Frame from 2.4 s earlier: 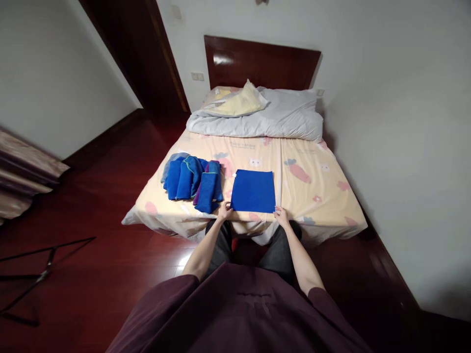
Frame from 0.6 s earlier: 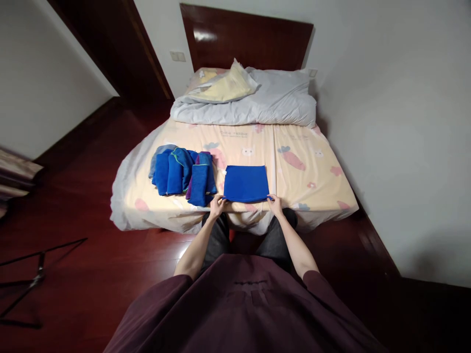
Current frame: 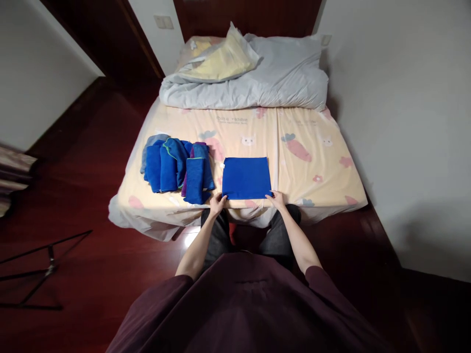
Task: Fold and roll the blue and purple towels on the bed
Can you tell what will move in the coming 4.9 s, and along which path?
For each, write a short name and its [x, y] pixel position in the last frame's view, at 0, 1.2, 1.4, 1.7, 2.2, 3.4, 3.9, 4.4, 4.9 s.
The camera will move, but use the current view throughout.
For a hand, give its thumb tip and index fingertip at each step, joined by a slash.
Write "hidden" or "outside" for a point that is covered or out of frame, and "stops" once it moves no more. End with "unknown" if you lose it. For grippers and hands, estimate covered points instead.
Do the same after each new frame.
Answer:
left hand: [225, 195]/[225, 193] [222, 196]/[222, 197] [222, 197]/[222, 197] [223, 198]/[222, 192] [228, 204]/[232, 194] [225, 196]/[223, 195] stops

